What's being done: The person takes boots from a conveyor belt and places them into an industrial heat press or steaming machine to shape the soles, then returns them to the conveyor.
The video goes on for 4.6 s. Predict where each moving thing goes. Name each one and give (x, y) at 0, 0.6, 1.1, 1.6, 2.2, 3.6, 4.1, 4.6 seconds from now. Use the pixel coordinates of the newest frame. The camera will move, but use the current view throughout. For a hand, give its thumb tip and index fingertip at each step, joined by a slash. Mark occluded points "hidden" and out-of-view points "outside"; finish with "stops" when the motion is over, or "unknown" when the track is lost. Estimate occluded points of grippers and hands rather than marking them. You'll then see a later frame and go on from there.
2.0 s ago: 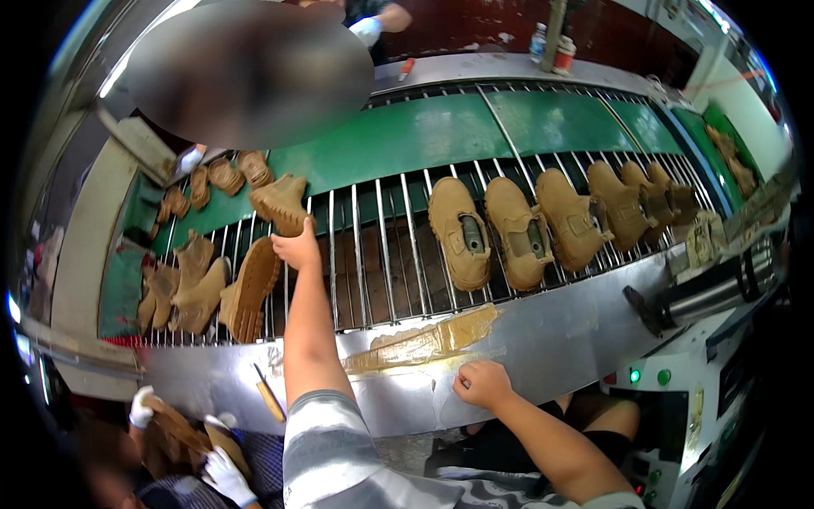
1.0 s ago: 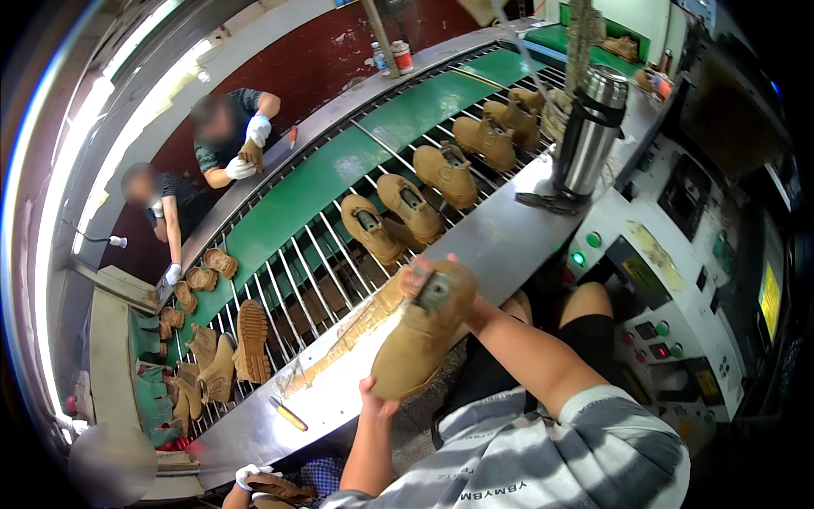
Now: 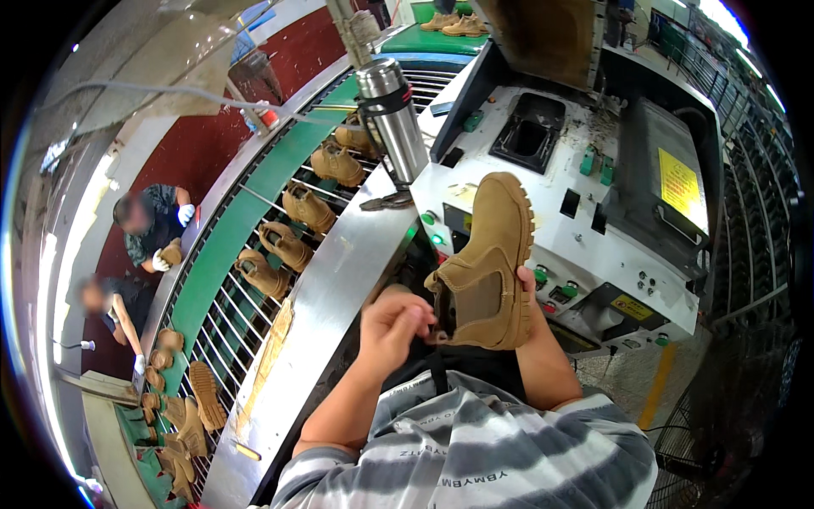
tan boot with elastic side panel: (490, 270) (491, 256) (483, 276) (537, 127) (543, 127) (531, 133) hidden hidden
tan suede boot: hidden hidden (656, 187) (656, 187) (656, 187) (660, 176) (701, 222) (366, 238)
left hand: (413, 303)/(425, 305) (445, 292)/(448, 277) (451, 327)/(450, 315) (432, 267)/(435, 270) (435, 263)/(438, 266) (419, 263)/(430, 261) (446, 265)/(452, 260) (336, 297)/(358, 264)
right hand: (519, 265)/(476, 253) (516, 282)/(522, 213) (502, 284)/(491, 224) (532, 109)/(560, 81) (525, 109)/(559, 104) (658, 183)/(682, 163) (690, 226)/(712, 234) (419, 286)/(414, 241)

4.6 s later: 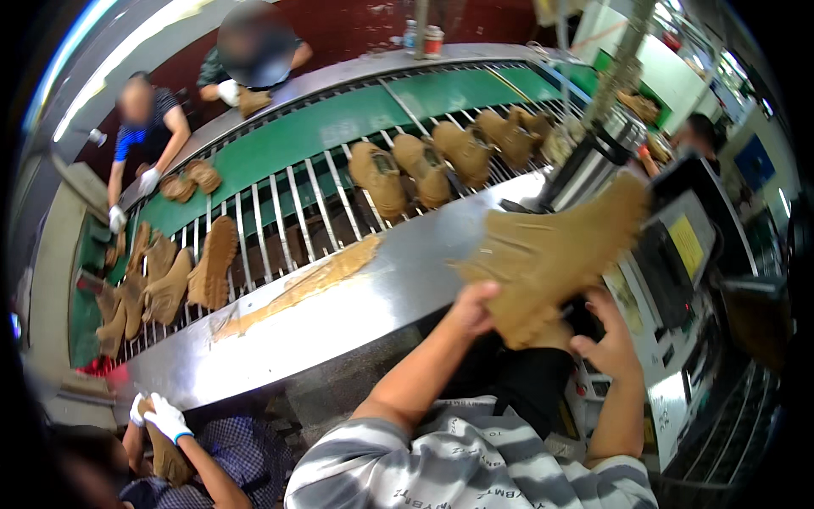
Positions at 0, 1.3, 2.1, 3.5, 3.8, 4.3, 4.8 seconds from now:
tan suede boot: (553, 258) (348, 190) stops
tan suede boot: (214, 263) (209, 265) (224, 230) (658, 354) (662, 368) (689, 395) (728, 361)
left hand: (493, 293)/(517, 270) (247, 254)/(229, 234) (236, 260)/(218, 236) (590, 362)/(604, 350) (606, 385)/(629, 349) (602, 391)/(615, 376) (507, 324)/(506, 323)
right hand: (581, 338)/(590, 293) (406, 293)/(404, 292) (398, 294)/(398, 295) (639, 385)/(648, 343) (641, 399)/(649, 355) (684, 410)/(704, 388) (732, 350)/(749, 350)

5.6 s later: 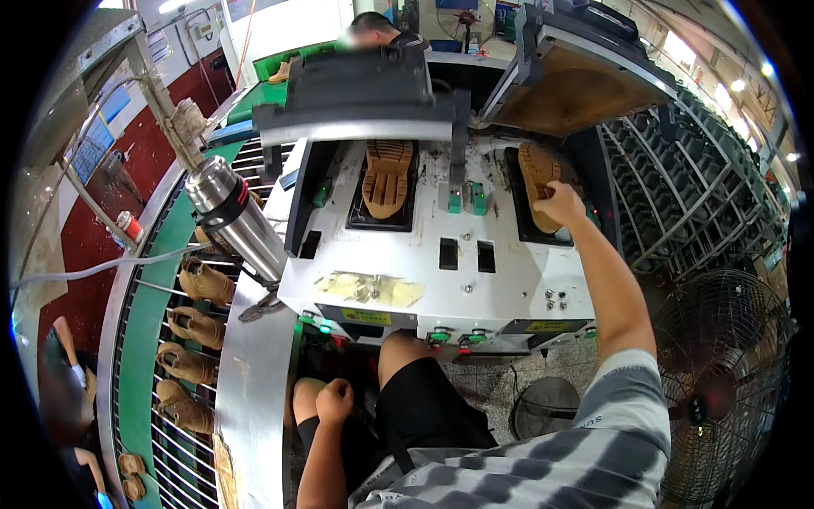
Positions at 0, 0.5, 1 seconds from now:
left hand: (348, 386)/(346, 385) (350, 380)/(349, 378) (486, 349)/(484, 350)
right hand: (535, 204)/(550, 185) (536, 202)/(549, 187) (610, 327)/(599, 335)

